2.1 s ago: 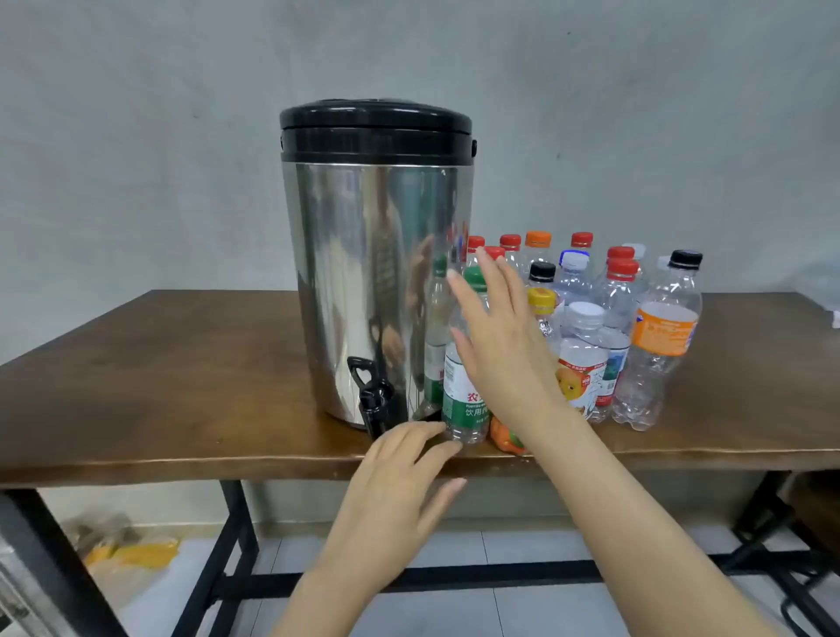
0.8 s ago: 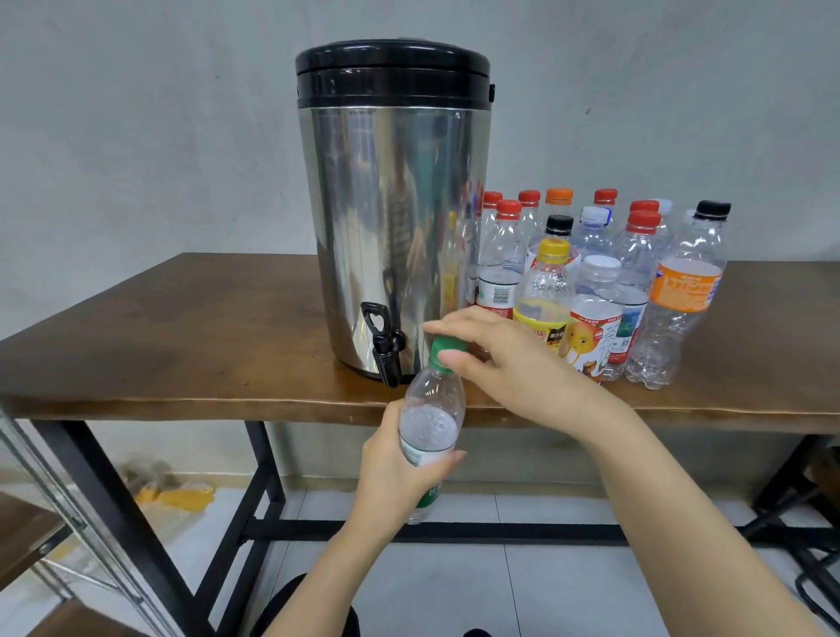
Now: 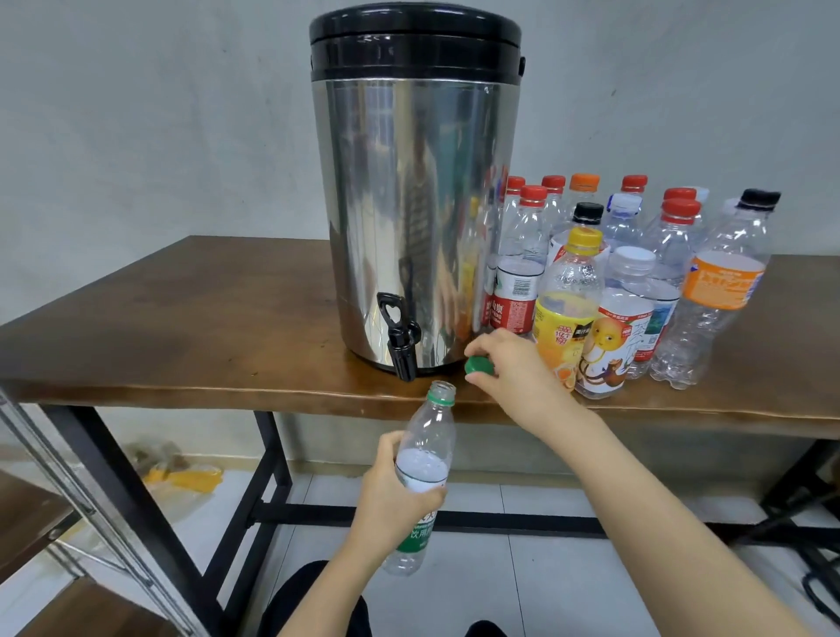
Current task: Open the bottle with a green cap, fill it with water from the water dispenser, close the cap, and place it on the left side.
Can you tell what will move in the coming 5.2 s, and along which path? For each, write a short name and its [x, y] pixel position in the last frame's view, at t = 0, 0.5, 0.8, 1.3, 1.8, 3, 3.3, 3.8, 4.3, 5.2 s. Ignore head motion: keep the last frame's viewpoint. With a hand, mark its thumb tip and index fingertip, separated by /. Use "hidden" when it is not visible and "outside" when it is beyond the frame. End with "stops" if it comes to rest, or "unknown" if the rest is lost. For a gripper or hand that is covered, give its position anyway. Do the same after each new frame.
clear bottle with green and white label: [421, 479] [406, 472] [413, 463] [408, 462] stops
green bottle cap: [479, 366] [470, 378] [469, 378] hidden hidden [451, 376] stops
black dispenser tap lever: [392, 309] [392, 309] [392, 309] [393, 308] [399, 341] [417, 334] stops
left hand: [445, 494]/[419, 441] [432, 483]/[399, 431] [444, 458]/[403, 413] [436, 453]/[391, 385] [432, 456]/[392, 384] [431, 459]/[400, 389] stops
right hand: [465, 372]/[462, 348] [462, 380]/[460, 356] [461, 381]/[459, 356] [397, 320]/[400, 298] [407, 337]/[392, 338] [418, 347]/[414, 353] stops

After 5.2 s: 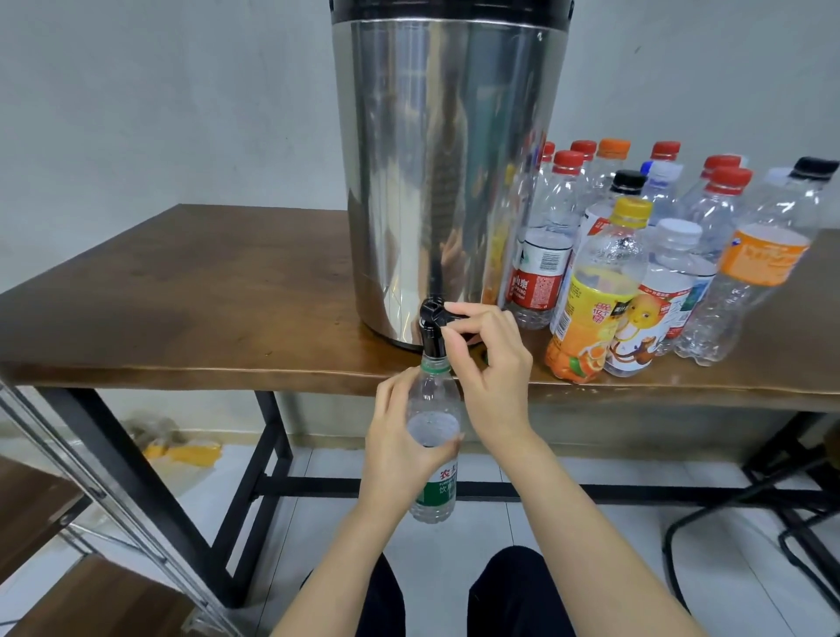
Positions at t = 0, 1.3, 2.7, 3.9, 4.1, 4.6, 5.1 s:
black dispenser tap lever: [449, 314] [449, 314] [448, 315] [446, 319] [434, 310] [428, 286] [427, 286]
right hand: [452, 325]/[447, 330] [452, 324]/[446, 329] [450, 328]/[447, 331] [466, 326]/[451, 320] [441, 302]/[439, 304] [425, 274]/[409, 267] [489, 359]/[493, 337]

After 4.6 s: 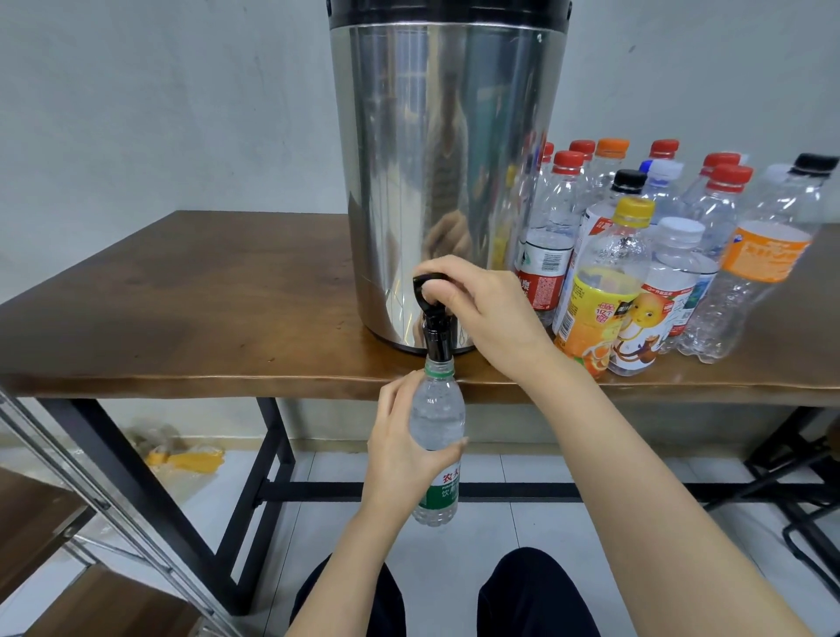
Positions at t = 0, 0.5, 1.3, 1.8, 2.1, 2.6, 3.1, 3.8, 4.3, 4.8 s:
clear bottle with green and white label: [437, 445] [435, 446] [381, 458] [336, 459] [333, 461] [320, 452] [186, 311] [225, 228] [227, 220] [227, 220]
green bottle cap: hidden [496, 359] [404, 331] [324, 369] [322, 372] [302, 363] [128, 194] [200, 146] stops
left hand: [462, 440]/[434, 371] [462, 447]/[431, 375] [413, 465]/[375, 387] [371, 466]/[324, 384] [368, 468]/[323, 386] [353, 456]/[304, 376] [221, 305]/[138, 224] [251, 221]/[196, 172] [238, 239]/[176, 186] [255, 271]/[228, 227]
right hand: [428, 278]/[412, 271] [493, 361]/[496, 339] [408, 340]/[382, 311] [340, 372]/[302, 357] [310, 388]/[313, 363] [302, 372]/[284, 331] [268, 304]/[268, 281] [277, 306]/[291, 295] [276, 304]/[289, 296] [282, 290]/[275, 273]

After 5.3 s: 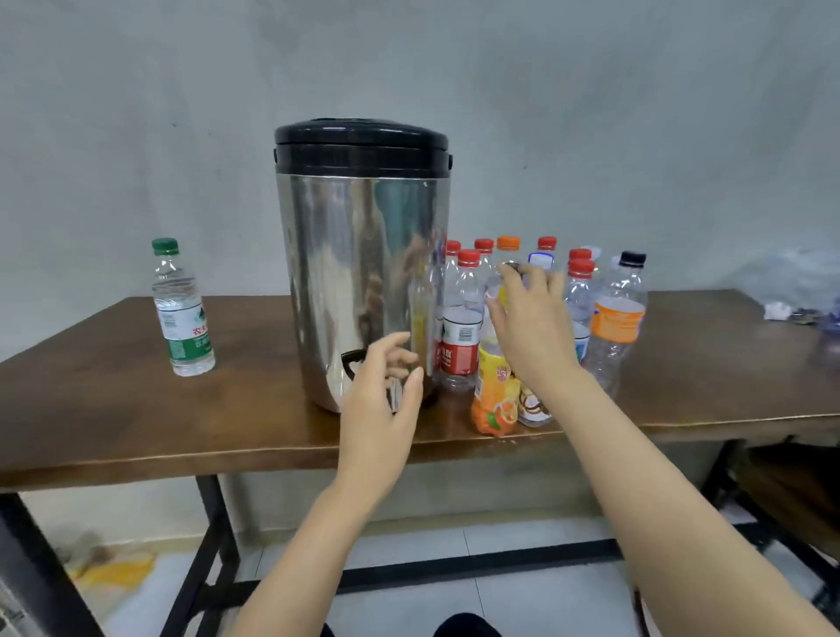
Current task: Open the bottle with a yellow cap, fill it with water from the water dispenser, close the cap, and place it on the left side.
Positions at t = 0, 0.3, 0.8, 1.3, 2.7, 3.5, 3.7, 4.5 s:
bottle with yellow and orange label: [497, 374] [479, 376] [410, 479] [402, 491] [376, 504] stops
yellow bottle cap: [493, 303] [483, 308] [428, 395] [423, 419] [438, 419] hidden hidden hidden
black dispenser tap lever: [354, 364] [354, 364] [354, 364] [354, 364] [354, 364] [367, 401] [373, 402] [384, 381]
left hand: [418, 373]/[412, 337] [459, 393]/[434, 349] [456, 465]/[416, 415] [440, 486]/[407, 433] [402, 480]/[361, 432] stops
right hand: [497, 296]/[507, 270] [466, 316]/[465, 297] [409, 403]/[429, 400] [408, 419]/[403, 400] [394, 360]/[392, 341] [375, 400]/[378, 403] [339, 409]/[375, 404] [390, 386]/[387, 389]

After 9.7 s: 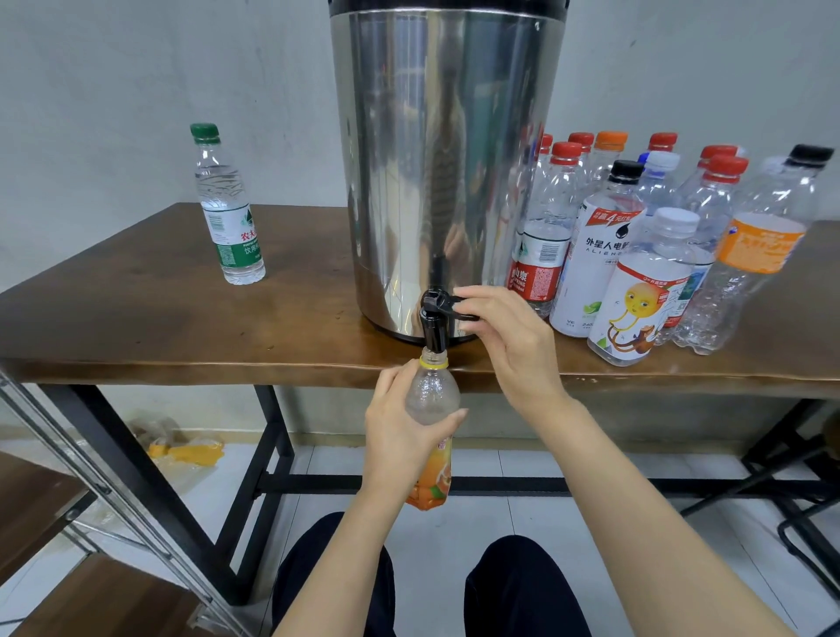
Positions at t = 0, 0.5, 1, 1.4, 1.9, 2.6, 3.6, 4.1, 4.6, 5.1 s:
bottle with yellow and orange label: [430, 431] [430, 431] [428, 432] [427, 432] [413, 449] [341, 437] [282, 422] [273, 420] [230, 253] [281, 233]
yellow bottle cap: hidden hidden [508, 349] [513, 344] [510, 327] [342, 334] [278, 327] [262, 329] [218, 148] [267, 157]
black dispenser tap lever: [454, 307] [424, 280] stops
left hand: [465, 411]/[424, 359] [464, 411]/[425, 357] [462, 413]/[426, 360] [461, 413]/[426, 361] [447, 429]/[411, 372] [384, 419]/[329, 343] [329, 402]/[272, 334] [317, 399]/[253, 335] [247, 211]/[172, 160] [235, 291]/[230, 285]
right hand: [465, 313]/[456, 304] [406, 261]/[405, 272] [473, 250]/[451, 246] [503, 346]/[504, 327] [503, 333]/[496, 316] [347, 340]/[318, 325] [246, 342]/[265, 306] [258, 318]/[264, 296] [213, 321]/[248, 273] [266, 274]/[300, 244]

